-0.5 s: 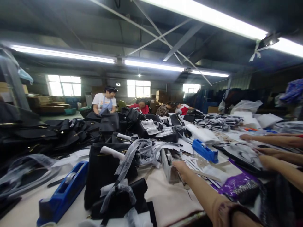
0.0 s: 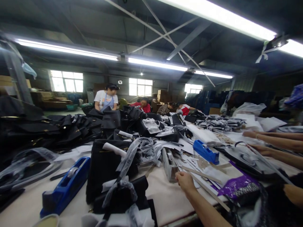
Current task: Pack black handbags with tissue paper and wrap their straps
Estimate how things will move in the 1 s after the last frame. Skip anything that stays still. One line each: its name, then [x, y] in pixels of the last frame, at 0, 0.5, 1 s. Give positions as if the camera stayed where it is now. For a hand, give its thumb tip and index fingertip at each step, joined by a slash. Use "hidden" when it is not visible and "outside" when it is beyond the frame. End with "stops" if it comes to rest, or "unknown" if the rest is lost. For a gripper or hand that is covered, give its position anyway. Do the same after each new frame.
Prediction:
right hand: [174, 173]/[176, 179] outside outside

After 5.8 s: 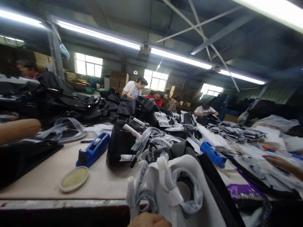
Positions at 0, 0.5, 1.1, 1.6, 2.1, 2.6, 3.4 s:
black handbag with gold clasp: hidden hidden [136, 190] [141, 186] [144, 185] [144, 186] [142, 194]

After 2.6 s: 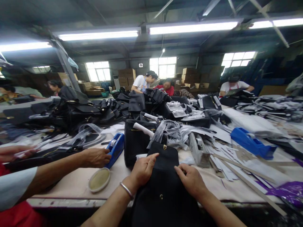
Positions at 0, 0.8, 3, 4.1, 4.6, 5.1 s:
black handbag with gold clasp: [163, 189] [162, 198] hidden hidden hidden [169, 146]
left hand: [155, 157]/[158, 156] [161, 170]/[156, 166] unknown
right hand: [176, 165]/[180, 174] [164, 219]/[153, 195] [206, 134]/[202, 134] [207, 122]/[208, 123] [202, 134]/[198, 130] [192, 136]/[190, 136]

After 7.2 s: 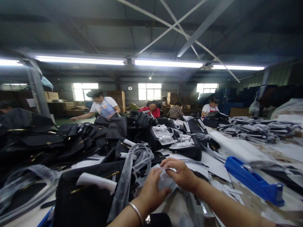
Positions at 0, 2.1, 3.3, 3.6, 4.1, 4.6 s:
white tissue paper sheet: [166, 180] outside [164, 217] [165, 216] [174, 218] [171, 215]
left hand: [168, 191]/[166, 173] outside [146, 217]/[144, 211] [145, 220]/[142, 212] [149, 221]/[141, 226] outside
right hand: [167, 169]/[163, 173] outside [191, 208]/[191, 192] [187, 199]/[185, 202] [207, 207]/[201, 197] outside/[163, 219]

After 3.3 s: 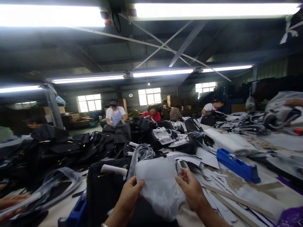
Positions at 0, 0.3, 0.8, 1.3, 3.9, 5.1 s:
white tissue paper sheet: [160, 185] [160, 185] [166, 187] [163, 182] [196, 190] outside
left hand: [146, 180]/[146, 180] [146, 183]/[145, 182] [148, 182]/[144, 188] [158, 187]/[158, 191] [179, 164]/[186, 175] outside
right hand: [175, 177]/[178, 171] [173, 172]/[173, 176] [188, 178]/[187, 175] [159, 191]/[158, 185] [214, 196]/[210, 199] outside

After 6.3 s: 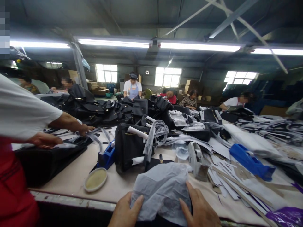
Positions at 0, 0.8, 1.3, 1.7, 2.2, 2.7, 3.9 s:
white tissue paper sheet: [161, 191] [159, 190] [158, 194] [160, 193] [163, 194] [167, 196] [169, 207]
left hand: [142, 194]/[144, 198] [137, 184]/[135, 174] [136, 200]/[136, 182] [154, 203]/[156, 184] [167, 205]/[165, 184] [165, 206]/[165, 183] [160, 222]/[163, 195]
right hand: [183, 199]/[185, 183] [178, 214]/[172, 211] [167, 214]/[162, 198] [152, 209]/[147, 186] [174, 215]/[172, 187] [184, 179]/[178, 179] [250, 181]/[249, 188]

